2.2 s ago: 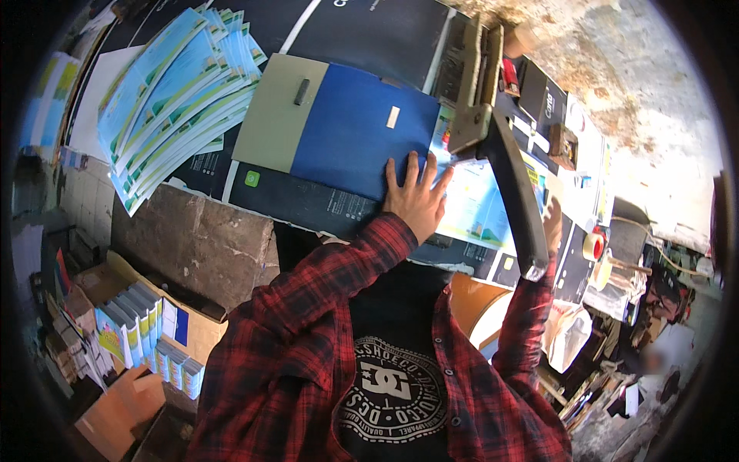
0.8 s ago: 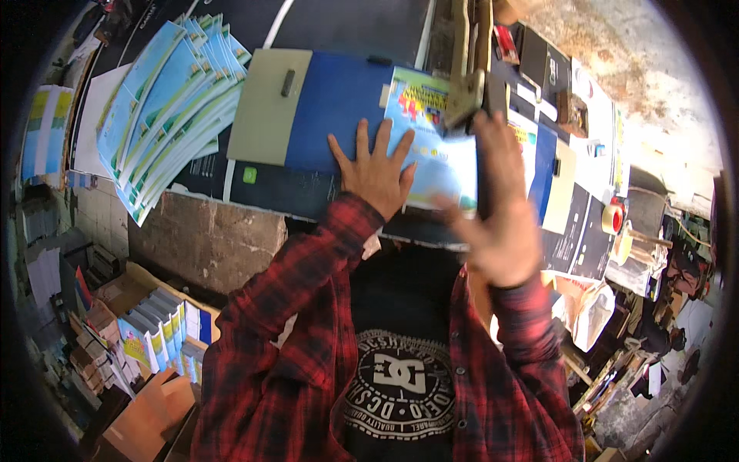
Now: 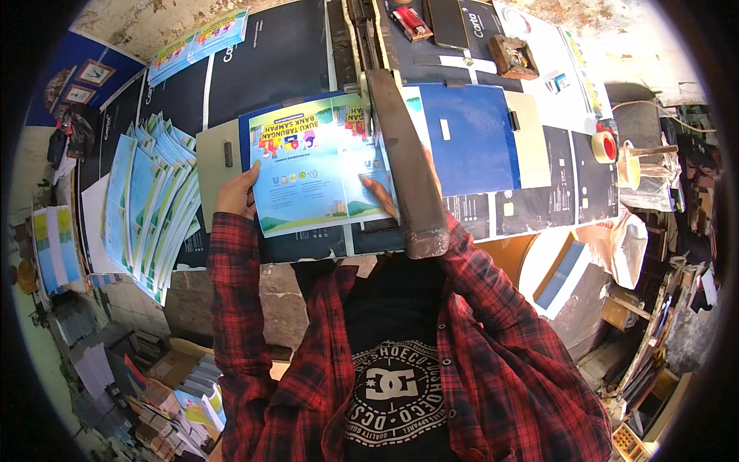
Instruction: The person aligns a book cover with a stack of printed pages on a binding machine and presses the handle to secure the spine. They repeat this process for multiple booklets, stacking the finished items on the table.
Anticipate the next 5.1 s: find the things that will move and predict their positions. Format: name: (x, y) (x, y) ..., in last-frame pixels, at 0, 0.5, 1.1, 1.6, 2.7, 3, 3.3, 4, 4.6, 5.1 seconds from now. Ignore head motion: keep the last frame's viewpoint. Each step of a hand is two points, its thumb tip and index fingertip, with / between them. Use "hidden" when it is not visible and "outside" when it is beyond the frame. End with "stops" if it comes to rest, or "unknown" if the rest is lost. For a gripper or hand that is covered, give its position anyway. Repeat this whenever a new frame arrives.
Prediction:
heavy-duty stapler's long dark lever handle: (406, 162) (406, 162) (371, 130) (422, 156) (458, 133) (369, 166) (369, 180) (400, 152) stops
light blue printed booklet: (337, 162) (353, 157) (353, 159) (361, 153) (327, 160) (322, 159) (323, 155) (189, 225) (121, 202) (135, 192)
left hand: (259, 163)/(266, 167) (283, 167)/(262, 158) (365, 190)/(337, 160) (364, 175)/(339, 148) (328, 170)/(308, 127) (328, 171)/(305, 127) (341, 169)/(319, 122) (154, 277)/(154, 256) (125, 206)/(123, 203) (113, 147)/(122, 162)
right hand: (382, 183)/(391, 136) (401, 179)/(410, 132) (334, 131)/(357, 49) (400, 137)/(384, 88) (444, 138)/(437, 120) (318, 136)/(340, 30) (340, 243)/(333, 174) (615, 192)/(607, 129) (475, 275)/(464, 267) (463, 282)/(466, 269)

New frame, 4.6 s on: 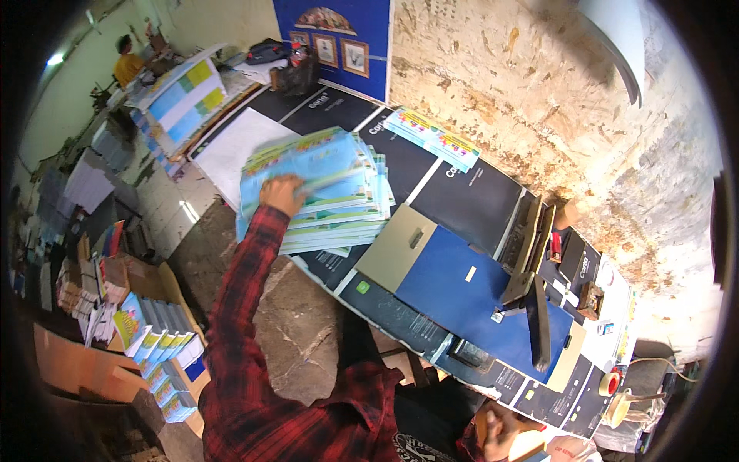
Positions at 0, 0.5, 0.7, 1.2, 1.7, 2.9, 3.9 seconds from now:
light blue printed booklet: (303, 171) (317, 179) stops
thick stack of printed booklets: hidden outside outside outside outside outside (455, 226)
left hand: (301, 177)/(299, 172) (312, 123)/(298, 137) (324, 125)/(315, 136) (317, 168)/(314, 151) (416, 273)/(425, 249) outside/(535, 456) (450, 265)/(450, 240)
right hand: (493, 419)/(487, 412) (480, 421)/(484, 414) (464, 428)/(464, 425) (464, 458)/(455, 455) outside outside (443, 290)/(466, 252)

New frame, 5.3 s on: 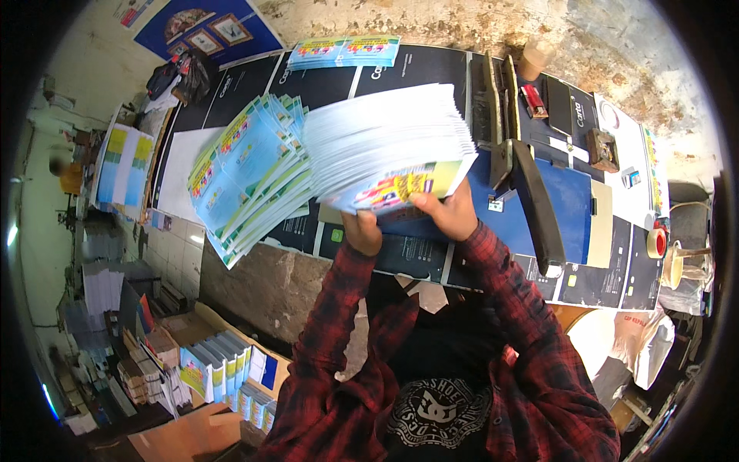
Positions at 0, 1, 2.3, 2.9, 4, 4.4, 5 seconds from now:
thick stack of printed booklets: (390, 150) (377, 169) (376, 190) (340, 121) (333, 179) (321, 173) (191, 296)
left hand: (365, 207)/(357, 173) (346, 205)/(314, 161) (341, 235)/(315, 192) (360, 181)/(335, 157) (353, 218)/(338, 187) (350, 214)/(334, 192) (295, 277)/(285, 245)
right hand: (405, 198)/(419, 151) (402, 251)/(446, 199) (413, 251)/(459, 177) (401, 206)/(400, 170) (403, 218)/(424, 167) (402, 213)/(416, 165) (378, 315)/(405, 254)

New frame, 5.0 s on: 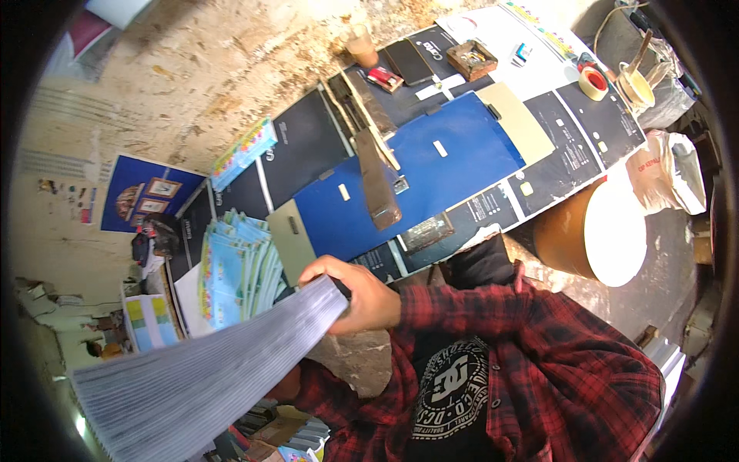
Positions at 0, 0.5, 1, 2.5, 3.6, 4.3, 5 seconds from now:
thick stack of printed booklets: (208, 375) (342, 82) (589, 105) (568, 119) (572, 114) stops
light blue printed booklet: hidden hidden hidden hidden (566, 108) (552, 112) (435, 195)
left hand: (274, 337)/(267, 320) (413, 229)/(398, 141) (565, 89)/(559, 111) (341, 329)/(343, 320) (448, 277)/(451, 263) (473, 242)/(455, 206) (372, 228)/(371, 217)
right hand: (318, 332)/(300, 282) (501, 264)/(517, 184) (585, 170)/(581, 160) (568, 104)/(596, 115) (558, 123)/(588, 116) (565, 123)/(574, 120) (427, 166)/(420, 137)

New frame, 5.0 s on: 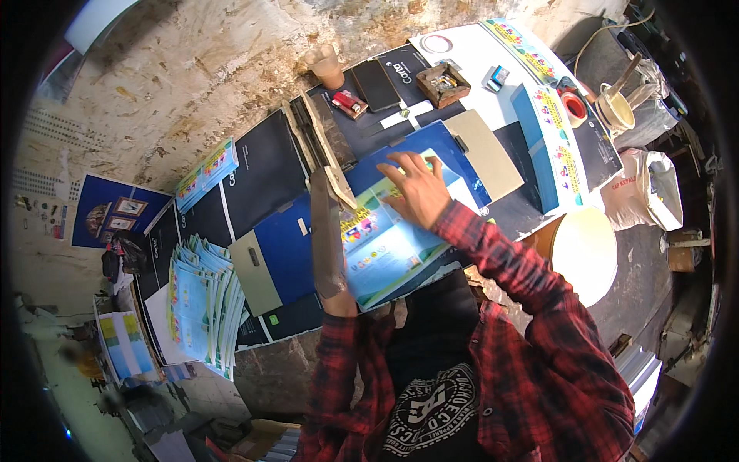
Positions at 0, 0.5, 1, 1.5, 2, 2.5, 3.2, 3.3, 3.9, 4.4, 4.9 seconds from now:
heavy-duty stapler's long dark lever handle: (327, 233) (327, 233) (327, 233) (327, 233) (327, 233) (330, 224) (342, 222) (342, 222) (342, 222) (342, 222) (353, 222)
light blue printed booklet: (398, 229) (390, 212) (411, 198) (408, 198) (410, 196) (413, 190) (404, 196) (419, 190) (382, 211) stops
left hand: (335, 259)/(334, 247) (308, 243)/(313, 233) (331, 227)/(336, 225) (340, 231)/(332, 223) (371, 239)/(351, 221) (373, 237)/(352, 218) (375, 240)/(364, 219) (379, 240)/(367, 217) (350, 254)/(340, 230) (366, 249)/(339, 227) (367, 250)/(339, 229)
right hand: (391, 201)/(384, 171) (387, 211)/(398, 181) (410, 195)/(421, 166) (380, 206)/(388, 173) (396, 193)/(403, 163) (316, 263)/(335, 191) (425, 162)/(442, 136) (454, 167)/(471, 140) (423, 194)/(436, 165) (412, 186)/(426, 145) (343, 260)/(344, 205)

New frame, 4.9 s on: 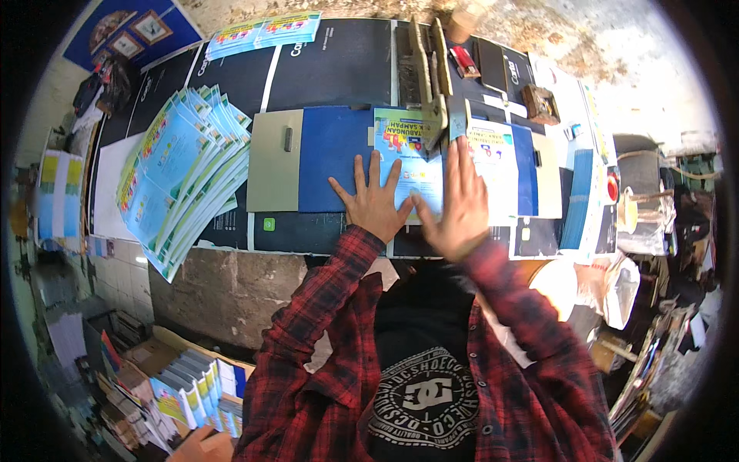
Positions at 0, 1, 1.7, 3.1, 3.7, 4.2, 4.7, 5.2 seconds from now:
heavy-duty stapler's long dark lever handle: (458, 162) (436, 160) (436, 160) (463, 156) (477, 151) (477, 151) (477, 151) (463, 153)
light blue printed booklet: (445, 167) (405, 168) (392, 165) (402, 165) (401, 164) (398, 163) (371, 164) (367, 165)
left hand: (414, 196)/(395, 161) (326, 154)/(329, 158) (310, 157)/(312, 158) (408, 189)/(386, 158) (412, 185)/(386, 155) (407, 189)/(393, 135) (381, 188)/(363, 133) (376, 190)/(355, 134)
right hand: (417, 192)/(457, 142) (439, 189)/(467, 159) (424, 186)/(454, 155) (418, 164)/(452, 114) (500, 122)/(489, 112) (463, 171)/(473, 153) (440, 172)/(452, 151) (424, 134)/(454, 94)

